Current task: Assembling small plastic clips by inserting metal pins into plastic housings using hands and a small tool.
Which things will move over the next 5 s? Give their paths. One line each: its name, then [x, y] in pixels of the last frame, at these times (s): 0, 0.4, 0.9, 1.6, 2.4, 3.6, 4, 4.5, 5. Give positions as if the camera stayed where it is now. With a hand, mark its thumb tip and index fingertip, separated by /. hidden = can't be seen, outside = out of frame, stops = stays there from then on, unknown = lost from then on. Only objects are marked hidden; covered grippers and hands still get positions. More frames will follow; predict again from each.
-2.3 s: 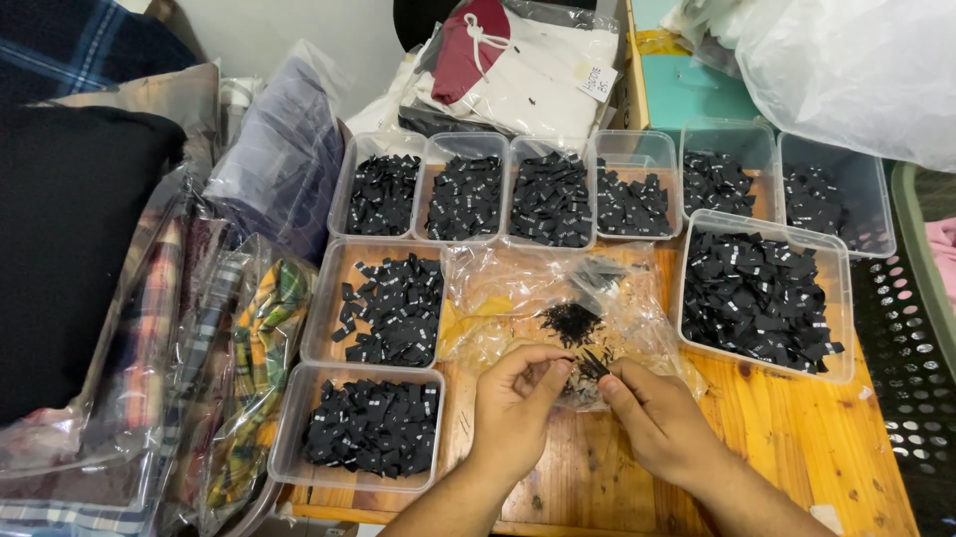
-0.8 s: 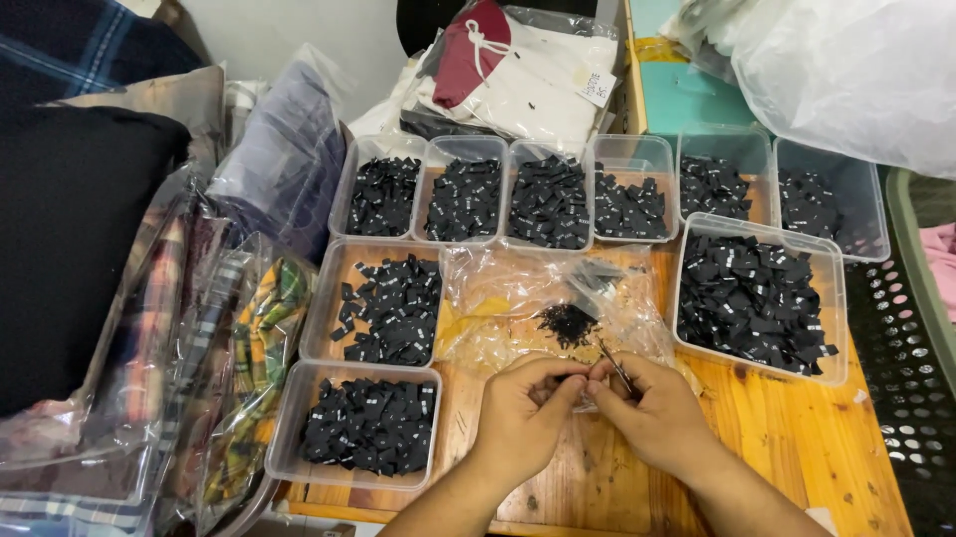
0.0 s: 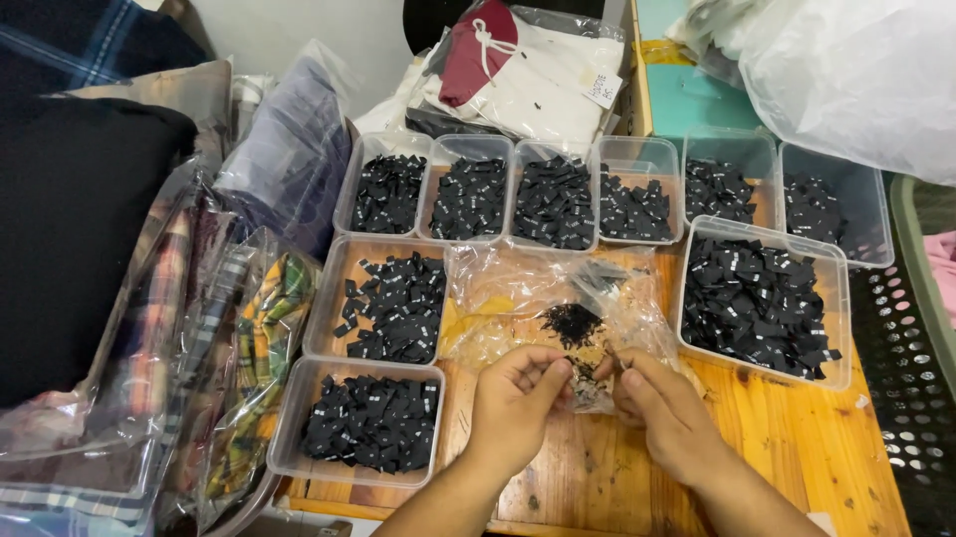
small black metal snips: [617, 365] [587, 376] stops
right hand: [626, 373]/[596, 386] [597, 394]/[603, 416] [598, 395]/[605, 419] [603, 391]/[597, 411] [599, 395]/[594, 407] [596, 394]/[600, 415] stops

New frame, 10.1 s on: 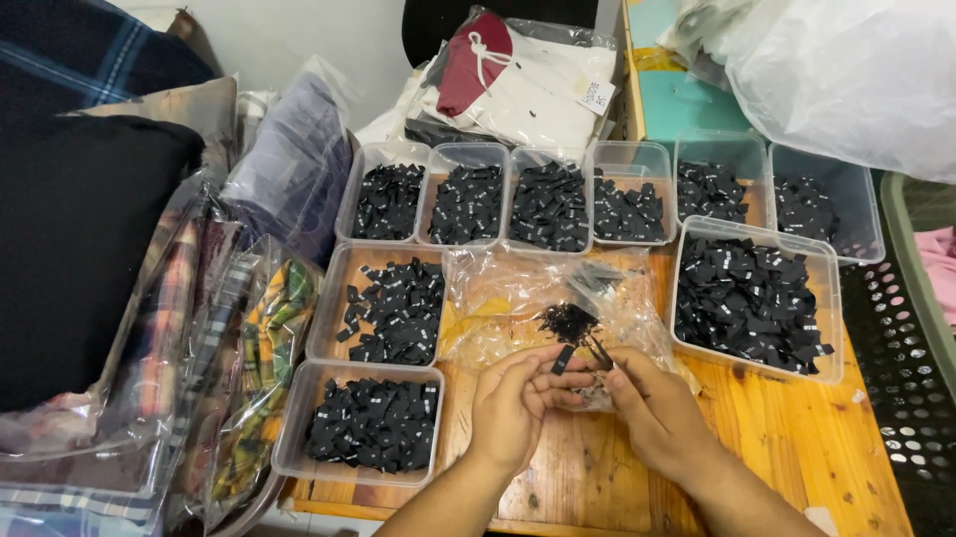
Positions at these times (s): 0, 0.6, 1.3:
small black metal snips: [599, 355] [602, 393] [621, 380]
left hand: [534, 359]/[565, 349] [557, 367]/[563, 340] [583, 390]/[583, 344]
right hand: [611, 372]/[586, 363] [583, 400]/[573, 376] [596, 386]/[597, 375]

